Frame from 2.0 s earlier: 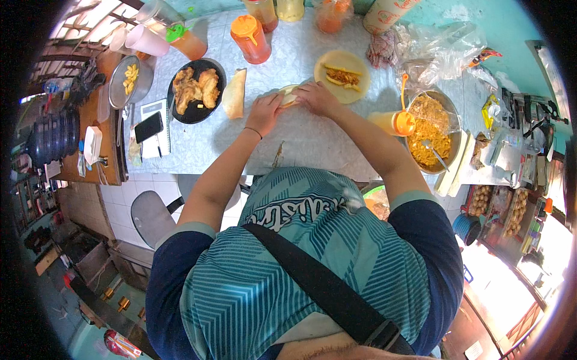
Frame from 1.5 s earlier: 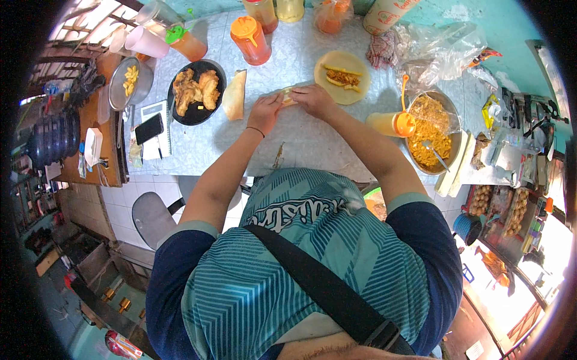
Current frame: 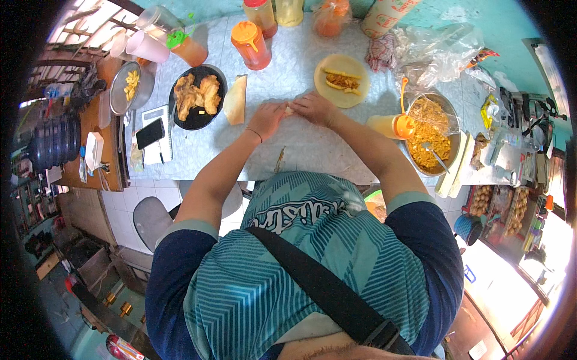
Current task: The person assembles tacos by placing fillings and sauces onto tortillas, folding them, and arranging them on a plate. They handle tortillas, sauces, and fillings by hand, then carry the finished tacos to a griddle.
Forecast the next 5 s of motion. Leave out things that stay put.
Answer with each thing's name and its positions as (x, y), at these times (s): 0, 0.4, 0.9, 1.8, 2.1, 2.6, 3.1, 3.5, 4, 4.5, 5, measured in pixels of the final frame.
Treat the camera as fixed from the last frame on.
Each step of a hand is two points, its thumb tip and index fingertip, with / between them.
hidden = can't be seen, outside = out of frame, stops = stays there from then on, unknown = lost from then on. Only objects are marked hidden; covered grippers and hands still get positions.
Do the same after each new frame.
rolled tortilla wrap: (288, 109) (292, 119) (294, 122) (293, 124) (283, 117) (265, 103) (256, 101) (253, 98) (253, 88) (253, 96) (251, 96)
left hand: (283, 115)/(285, 104) (286, 124)/(287, 114) (287, 124)/(290, 119) (290, 120)/(287, 119) (268, 121)/(265, 120) (250, 104)/(246, 100) (248, 106)/(238, 99) (258, 114)/(247, 101) (258, 115)/(238, 103) (244, 110)/(239, 107) (245, 107)/(234, 96)
right hand: (300, 113)/(290, 104) (299, 123)/(292, 112) (299, 123)/(297, 117) (299, 127)/(296, 121) (297, 126)/(293, 114) (262, 110)/(265, 110) (254, 104)/(258, 102) (253, 100)/(256, 98) (240, 98)/(249, 94) (253, 98)/(258, 95) (250, 100)/(255, 96)

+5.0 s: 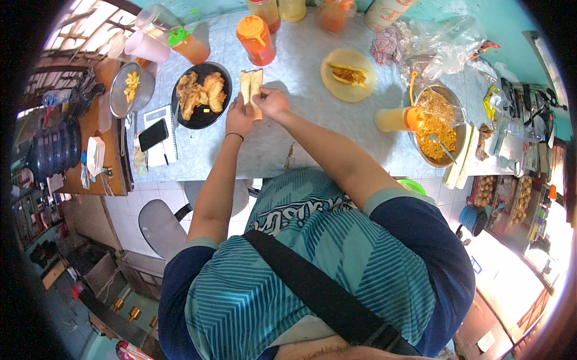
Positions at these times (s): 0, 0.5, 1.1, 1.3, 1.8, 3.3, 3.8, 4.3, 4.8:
tortilla with meat and fries filling: (348, 75) (348, 75) (343, 73) (333, 80) (306, 115) stops
red sauce squeeze bottle with orange cap: (256, 40) (256, 40) (256, 40) (256, 40) (256, 40) (256, 40) (312, 72) (324, 70) (298, 81)
left hand: (250, 104)/(239, 94) (303, 87)/(293, 78) (319, 68)/(314, 66) (303, 78)/(300, 76) (275, 122)/(273, 114) (271, 42)/(240, 28) (308, 93)/(296, 58) (263, 116)/(248, 104) (263, 99)/(253, 97)
right hand: (255, 97)/(260, 92) (361, 90)/(372, 90) (364, 77)/(363, 80) (355, 84)/(353, 87) (332, 116)/(333, 109) (316, 109)/(322, 93) (340, 58)/(298, 53) (303, 83)/(327, 48) (283, 92)/(306, 60)

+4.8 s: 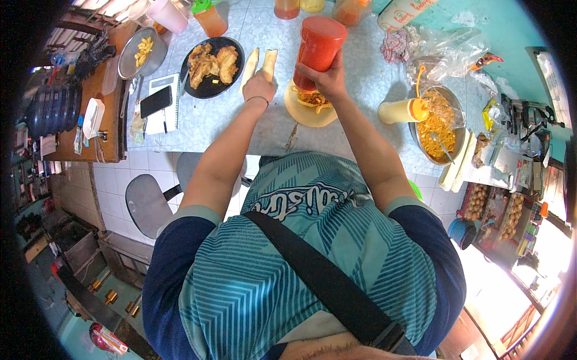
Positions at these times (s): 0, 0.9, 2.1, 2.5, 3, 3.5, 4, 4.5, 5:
red sauce squeeze bottle with orange cap: (317, 52) (321, 55) (383, 46) stops
mayonnaise squeeze bottle with orange cap: (403, 111) (403, 111) (403, 111) (403, 111) (403, 111) (403, 111) (403, 111) (403, 111) (390, 101)
left hand: (272, 79)/(262, 77) (274, 78)/(260, 70) (288, 57)/(270, 42) (330, 68)/(321, 55) (277, 130)/(267, 120) (241, 163)/(235, 162) (225, 166)/(222, 166) (210, 161)/(209, 159) (236, 141)/(230, 134)
right hand: (297, 67)/(322, 42) (304, 66)/(329, 49) (388, 53)/(376, 41) (375, 127)/(360, 125) (462, 276)/(494, 244) outside outside (417, 146)/(402, 152) (403, 97)/(393, 88)

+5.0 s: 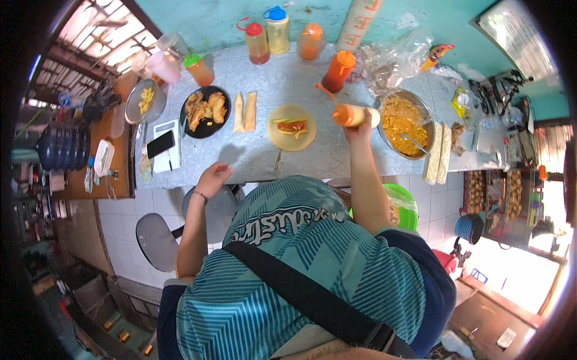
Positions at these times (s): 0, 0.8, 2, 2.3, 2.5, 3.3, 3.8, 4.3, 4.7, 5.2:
mayonnaise squeeze bottle with orange cap: (357, 116) (348, 120) (289, 79) (293, 83) (297, 76) (313, 75) (318, 81) (301, 73) (291, 76) (294, 80)
left hand: (231, 169)/(226, 166) (321, 121)/(309, 94) (296, 101)/(291, 88) (299, 108)/(293, 92) (301, 104)/(296, 92) (315, 103)/(315, 92) (322, 103)/(320, 91) (304, 102)/(303, 91) (295, 102)/(293, 91) (297, 107)/(295, 95)
right hand: (367, 109)/(357, 104) (303, 130)/(315, 93) (275, 90)/(284, 73) (278, 92)/(289, 75) (282, 87)/(291, 72) (299, 84)/(313, 71) (303, 85)/(318, 71) (286, 83)/(299, 72) (276, 84)/(291, 72) (278, 86)/(292, 76)

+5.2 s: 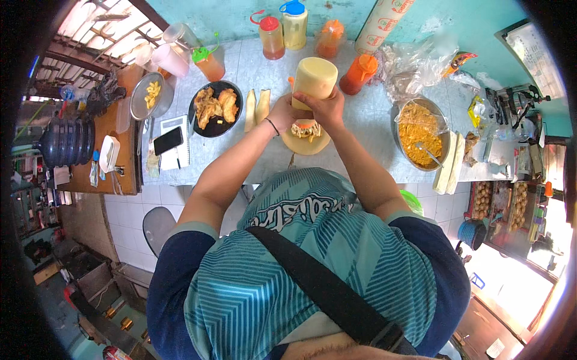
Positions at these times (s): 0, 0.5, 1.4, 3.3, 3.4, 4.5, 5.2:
mayonnaise squeeze bottle with orange cap: (313, 86) (337, 85) (386, 130) stops
left hand: (314, 113)/(312, 98) (331, 114)/(329, 99) (297, 155)/(297, 150) (297, 142)/(298, 132) (298, 142)/(299, 132) (313, 133)/(323, 131) (310, 136)/(317, 127)
right hand: (295, 90)/(310, 79) (316, 93)/(329, 81) (383, 130)/(376, 122) (309, 142)/(309, 130) (308, 142)/(309, 130) (322, 135)/(328, 137) (315, 136)/(316, 129)

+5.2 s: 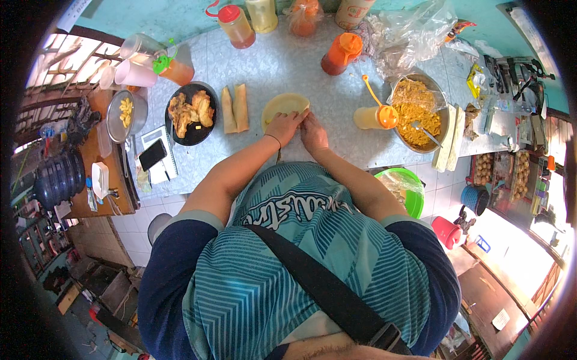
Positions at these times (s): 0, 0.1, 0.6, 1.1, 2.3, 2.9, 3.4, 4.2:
tortilla with meat and fries filling: (286, 112) (286, 112) (288, 112) (287, 113) (290, 121) (290, 126) (295, 125) (300, 125)
left hand: (296, 124)/(303, 113) (295, 125)/(302, 113) (289, 126)/(292, 116) (282, 129)/(281, 115) (279, 133)/(278, 124) (277, 129)/(276, 130) (294, 138)/(293, 121) (307, 130)/(309, 117)
right hand: (301, 123)/(302, 115) (299, 125)/(300, 114) (300, 128)/(298, 113) (296, 123)/(296, 114) (299, 129)/(299, 118) (300, 134)/(297, 120) (324, 121)/(325, 112) (318, 119)/(320, 112)

